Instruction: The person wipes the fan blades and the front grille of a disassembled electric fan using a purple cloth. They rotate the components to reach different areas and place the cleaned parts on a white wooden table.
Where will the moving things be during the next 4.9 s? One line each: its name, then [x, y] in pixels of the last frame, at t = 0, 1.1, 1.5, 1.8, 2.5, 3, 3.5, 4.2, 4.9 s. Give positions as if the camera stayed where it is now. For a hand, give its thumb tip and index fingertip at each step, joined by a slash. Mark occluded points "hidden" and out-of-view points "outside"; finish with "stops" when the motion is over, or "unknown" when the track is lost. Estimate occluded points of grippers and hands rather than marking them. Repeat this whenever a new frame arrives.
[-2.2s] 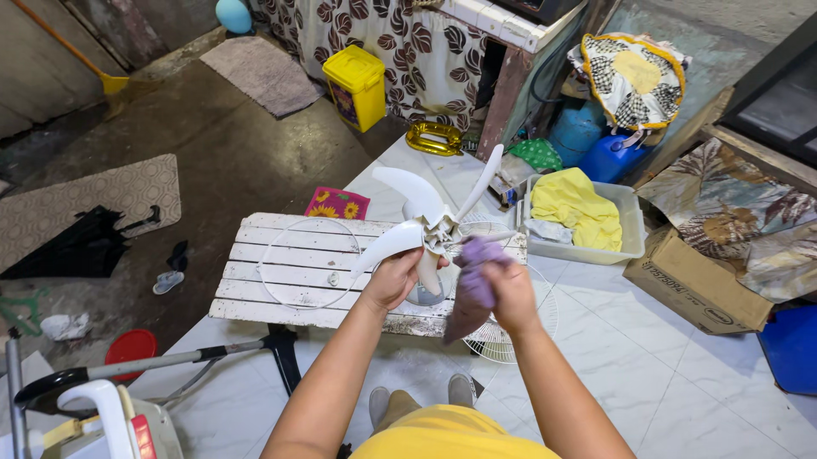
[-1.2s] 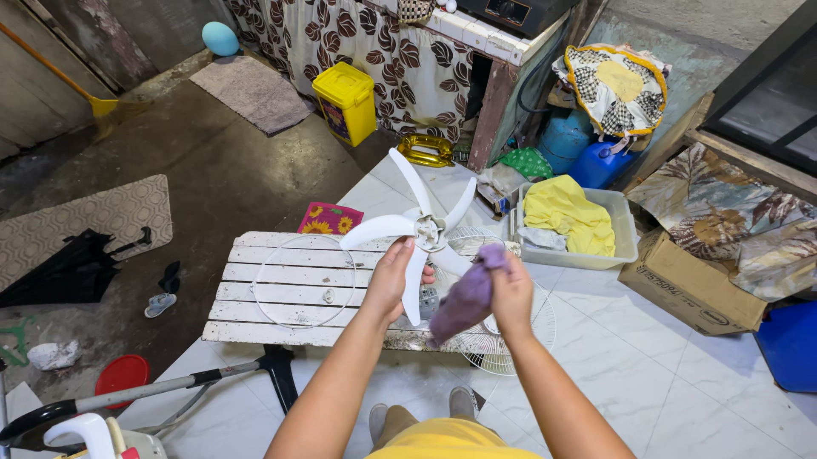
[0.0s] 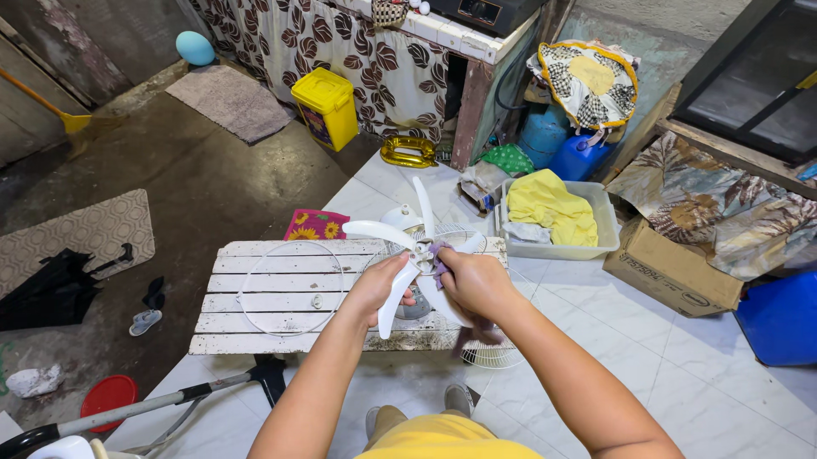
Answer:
white five-blade fan propeller: [423, 256] [424, 255] [419, 250] [422, 246] [424, 239] [418, 237] [403, 237] [413, 243] [414, 240]
purple cloth: [447, 270] [433, 262] [429, 265] [434, 267] [437, 279] [443, 271] [492, 266] [470, 235] [437, 257]
left hand: [405, 256]/[419, 260] [417, 261]/[425, 270] [415, 258]/[421, 257] [418, 258]/[416, 235] [419, 266]/[415, 232] [409, 253]/[417, 252] [386, 255]/[401, 247] [401, 260]/[411, 252] [402, 257]/[414, 261]
right hand: [444, 272]/[439, 255] [429, 262]/[431, 248] [443, 252]/[436, 239] [441, 253]/[432, 252] [438, 241]/[428, 240] [453, 253]/[438, 245] [545, 229]/[506, 215] [487, 248]/[480, 240] [438, 257]/[443, 250]

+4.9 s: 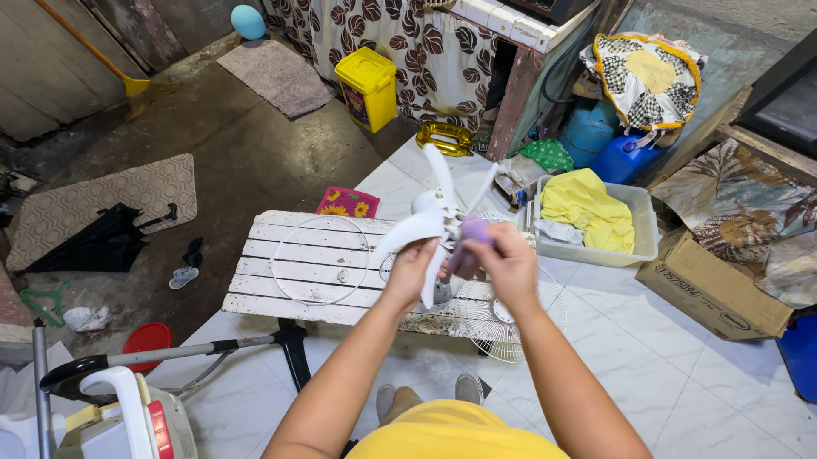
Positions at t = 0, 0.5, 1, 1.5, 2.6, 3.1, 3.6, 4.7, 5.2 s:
white five-blade fan propeller: [447, 227] [432, 226] [447, 231] [453, 228] [427, 197] [424, 197] [455, 228] [421, 218] [443, 232]
purple cloth: [470, 245] [509, 252] [484, 266] [473, 277] [479, 273] [488, 312] [510, 245] [533, 275] [531, 241]
left hand: [433, 242]/[445, 248] [410, 235]/[426, 242] [421, 238]/[437, 248] [427, 235]/[439, 246] [430, 228]/[440, 194] [425, 227]/[438, 195] [437, 253]/[464, 238] [407, 249]/[433, 228] [424, 256]/[449, 243]
right hand: [471, 245]/[476, 238] [526, 236]/[515, 213] [490, 247]/[481, 237] [470, 261]/[477, 254] [467, 253]/[461, 253] [503, 246]/[487, 260] [506, 242]/[519, 208] [545, 251]/[543, 232] [543, 225]/[536, 214]

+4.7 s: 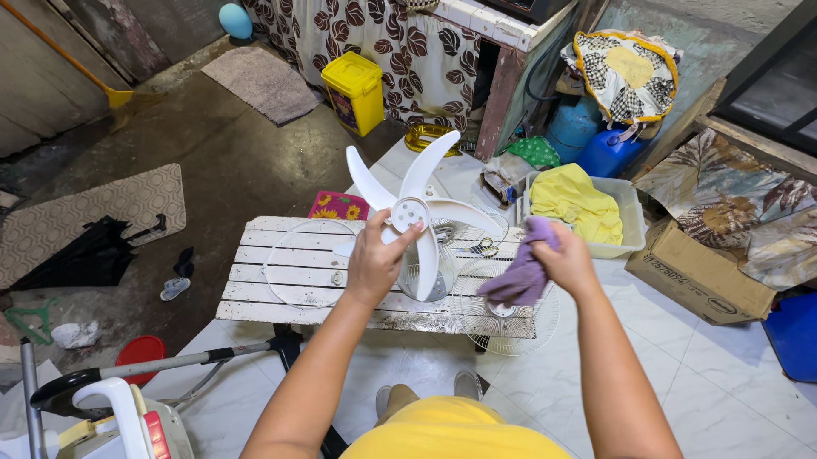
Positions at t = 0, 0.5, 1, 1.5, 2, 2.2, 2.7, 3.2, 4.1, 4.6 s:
white five-blade fan propeller: [410, 215] [432, 228] [439, 232] [392, 215] [283, 236] [293, 252] [297, 250] [304, 261] stops
purple cloth: [523, 268] [519, 234] [464, 239] [451, 219] [436, 220] [464, 233] [482, 242] [469, 296] [448, 280] [452, 280]
white wire fan grille with open hub: [449, 240] [449, 240] [449, 240] [449, 240] [449, 240] [449, 240] [449, 240] [449, 240] [449, 240] [464, 228]
left hand: [397, 247]/[422, 225] [415, 253]/[438, 239] [425, 246]/[418, 233] [373, 269]/[363, 265] [303, 271]/[292, 281] [313, 279]/[303, 290] [316, 276]/[300, 283] [404, 221]/[396, 205] [446, 242]/[447, 218] [449, 237]/[439, 202]
right hand: [534, 243]/[531, 225] [531, 218]/[523, 207] [466, 245]/[471, 223] [449, 220]/[458, 202] [441, 205]/[449, 193] [477, 218]/[483, 206] [510, 226]/[506, 214] [483, 271]/[487, 263] [455, 252]/[444, 253] [458, 248]/[472, 246]

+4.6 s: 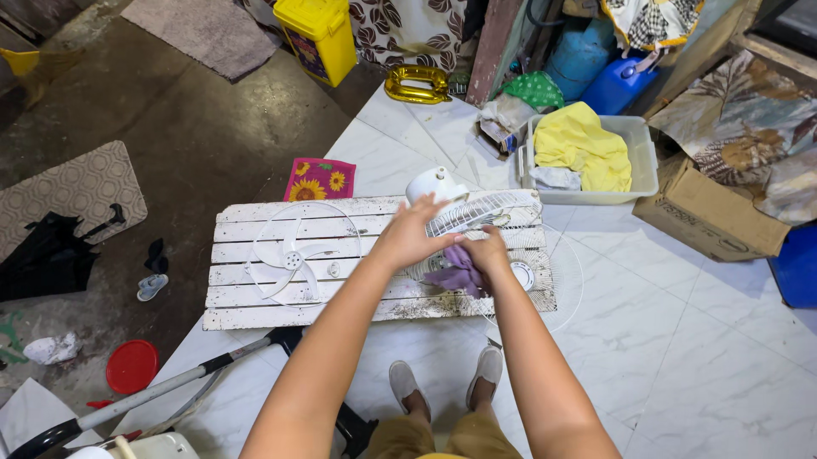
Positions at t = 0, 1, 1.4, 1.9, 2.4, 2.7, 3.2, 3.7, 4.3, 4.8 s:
purple cloth: [457, 272] [373, 290] [352, 275] stops
white wire fan grille with open hub: [470, 219] [460, 233] [469, 219] [464, 221] [462, 219] [466, 219] [462, 215] [465, 219] stops
left hand: [458, 243]/[441, 198] [375, 264]/[370, 244] [401, 256]/[418, 219] [398, 257]/[414, 221] [398, 258]/[413, 222] [400, 257]/[415, 221] stops
right hand: [461, 236]/[476, 230] [449, 243]/[472, 232] [439, 242]/[457, 229] [446, 248]/[447, 236] [443, 233]/[459, 227] [440, 242]/[454, 229] [453, 235]/[462, 231] [444, 245]/[451, 232] [448, 235]/[459, 229] [461, 244]/[470, 224]

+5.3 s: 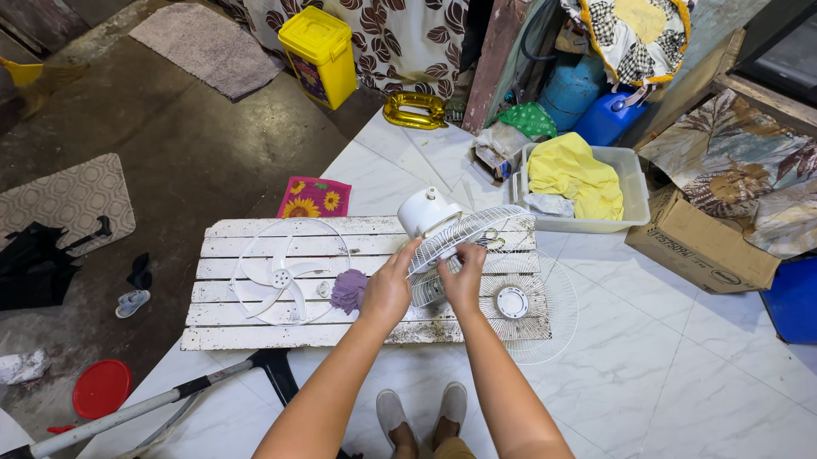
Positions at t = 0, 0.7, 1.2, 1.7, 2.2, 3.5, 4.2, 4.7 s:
white wire fan grille with open hub: [465, 236] [463, 236] [469, 238] [472, 239] [470, 238] [477, 273] [378, 261] [249, 260]
small white plastic locking nut: [453, 255] [457, 254] [460, 257] [459, 260] [462, 258] [565, 287] [536, 285] [408, 268]
left hand: [401, 278]/[417, 239] [401, 276]/[416, 237] [403, 274]/[419, 236] [400, 274]/[419, 235] [404, 275]/[420, 237] [383, 298]/[379, 268] [292, 333]/[276, 305] [184, 354]/[165, 334]
right hand: [441, 260]/[456, 248] [440, 254]/[458, 244] [443, 262]/[471, 244] [450, 270]/[450, 255] [453, 252]/[465, 247] [584, 289]/[580, 271] [530, 299]/[540, 267] [409, 261]/[409, 252]

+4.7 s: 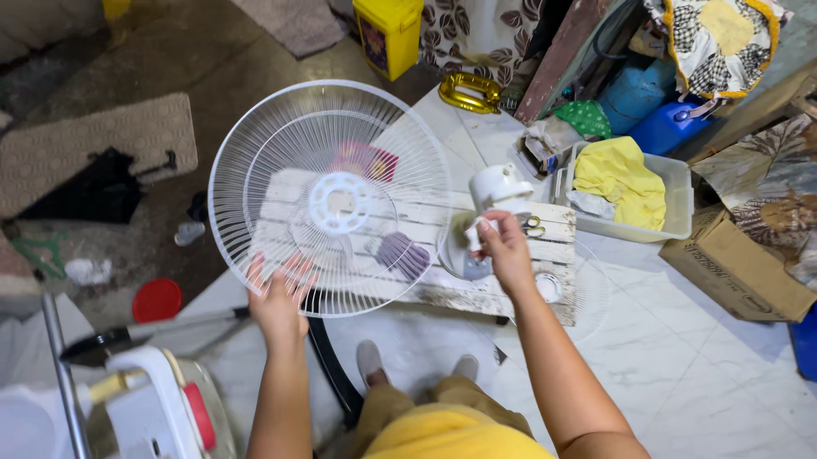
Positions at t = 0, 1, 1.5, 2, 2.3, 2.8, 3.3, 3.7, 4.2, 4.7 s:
purple cloth: [402, 256] [401, 247] [433, 249] [599, 215] [604, 247] [662, 247] [620, 243] [673, 228] [651, 274] [603, 260]
white wire fan grille with open hub: [338, 203] [322, 209] [335, 201] [489, 203] [574, 237] [617, 243] [605, 246] [651, 259] [620, 208] [636, 241]
small white plastic locking nut: [479, 233] [430, 248] stops
left hand: [279, 272]/[263, 253] [268, 252]/[261, 239] [278, 251]/[266, 234] [399, 232]/[410, 222] [474, 236]/[486, 232] [509, 225]/[522, 225] [506, 219]/[517, 224] [548, 224]/[558, 230] [516, 182]/[530, 186] [526, 219]/[541, 224]
right hand: [481, 227]/[481, 219] [417, 258]/[425, 246] [448, 250]/[444, 253] [623, 207]/[611, 180] [525, 255]/[521, 228] [595, 207]/[614, 179] [647, 217]/[640, 202] [645, 222]/[652, 210] [673, 264]/[667, 245] [571, 278]/[566, 255]

